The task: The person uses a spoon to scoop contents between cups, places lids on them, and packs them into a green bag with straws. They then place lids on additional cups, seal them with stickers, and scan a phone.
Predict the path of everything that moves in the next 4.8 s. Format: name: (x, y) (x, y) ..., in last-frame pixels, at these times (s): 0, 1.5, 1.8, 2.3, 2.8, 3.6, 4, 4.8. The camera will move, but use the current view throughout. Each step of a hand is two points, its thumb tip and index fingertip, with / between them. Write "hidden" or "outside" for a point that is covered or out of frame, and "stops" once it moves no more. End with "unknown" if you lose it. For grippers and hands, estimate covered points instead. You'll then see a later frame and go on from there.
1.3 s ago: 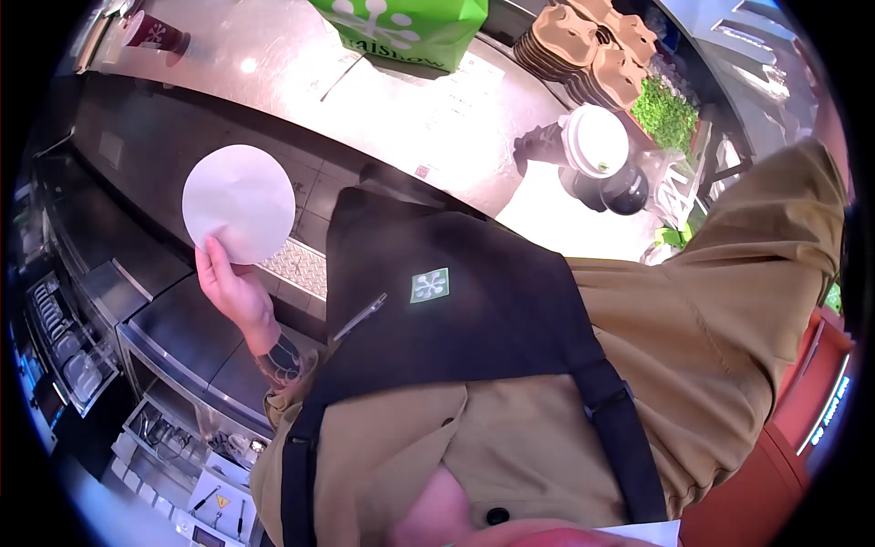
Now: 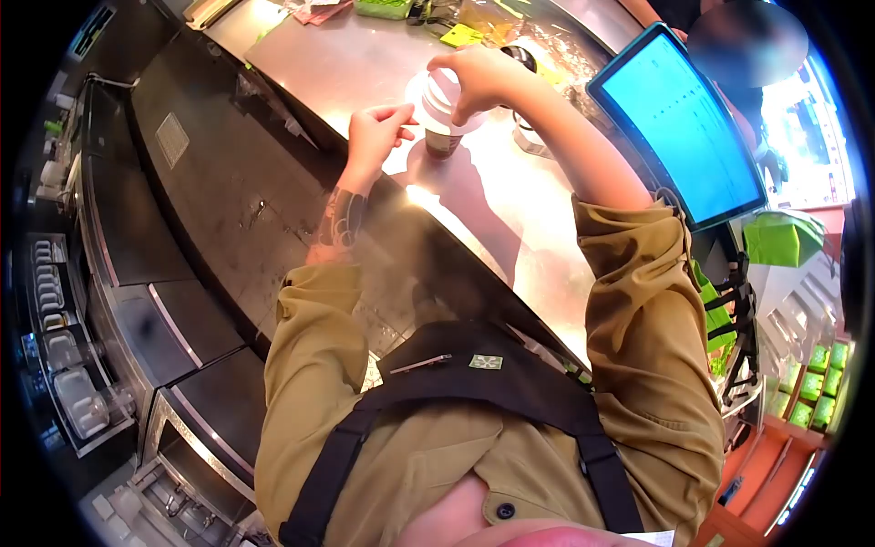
maroon paper cup: (442, 135) (438, 139) (438, 138) (449, 131) (554, 249) (651, 402) (677, 443) (668, 412)
white plastic cup lid: (446, 92) (440, 107) (439, 104) (449, 98) (573, 225) (678, 402) (695, 454) (687, 422)
black round barcode scanner: hidden hidden hidden hidden hidden (695, 402) (691, 427) (696, 406)
left hand: (414, 106)/(415, 113) (419, 99)/(441, 108) (424, 108)/(432, 120) (462, 122)/(431, 73) (451, 123)/(446, 87) (677, 425)/(693, 377) (683, 465)/(712, 439) (682, 433)/(698, 409)
right hand: (463, 118)/(434, 68) (458, 124)/(436, 88) (451, 121)/(436, 92) (449, 58)/(459, 36) (439, 63)/(476, 47) (686, 409)/(707, 397) (687, 441)/(707, 421) (696, 416)/(711, 408)

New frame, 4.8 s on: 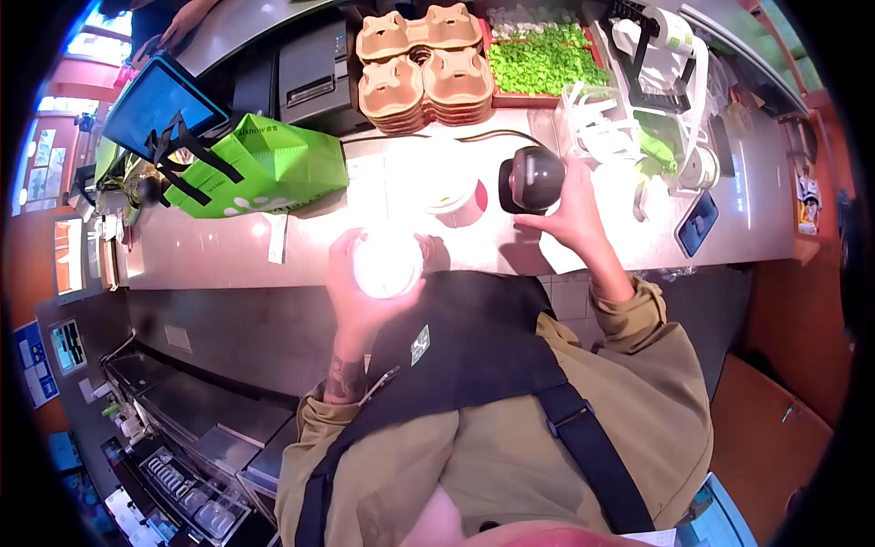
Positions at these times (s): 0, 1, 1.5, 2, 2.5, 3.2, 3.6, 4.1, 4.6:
maroon paper cup: (407, 256) (394, 240) (387, 233) (409, 202) (414, 205) (369, 183) (369, 183) (369, 183) hidden
white plastic cup lid: (386, 263) (356, 219) (356, 219) (356, 213) (365, 211) (359, 169) (359, 169) (359, 169) hidden
black round barcode scanner: (533, 179) (521, 156) (521, 156) (521, 156) (521, 156) (521, 156) (521, 156) (521, 156) hidden
blue smartphone: (697, 223) (697, 223) (697, 223) hidden hidden hidden (704, 228) (737, 211) (734, 137)
left hand: (416, 281)/(359, 233) (459, 253)/(434, 203) (528, 205)/(532, 193) (380, 233)/(324, 190) (387, 229)/(344, 187) (467, 229)/(452, 190) (695, 262)/(703, 231) (744, 240)/(743, 213) (743, 162)/(735, 139)
right hand: (526, 200)/(558, 154) (548, 63)/(543, 67) (484, 61)/(483, 53) (344, 186)/(332, 175) (352, 183)/(340, 169) (574, 355)/(579, 354) unknown

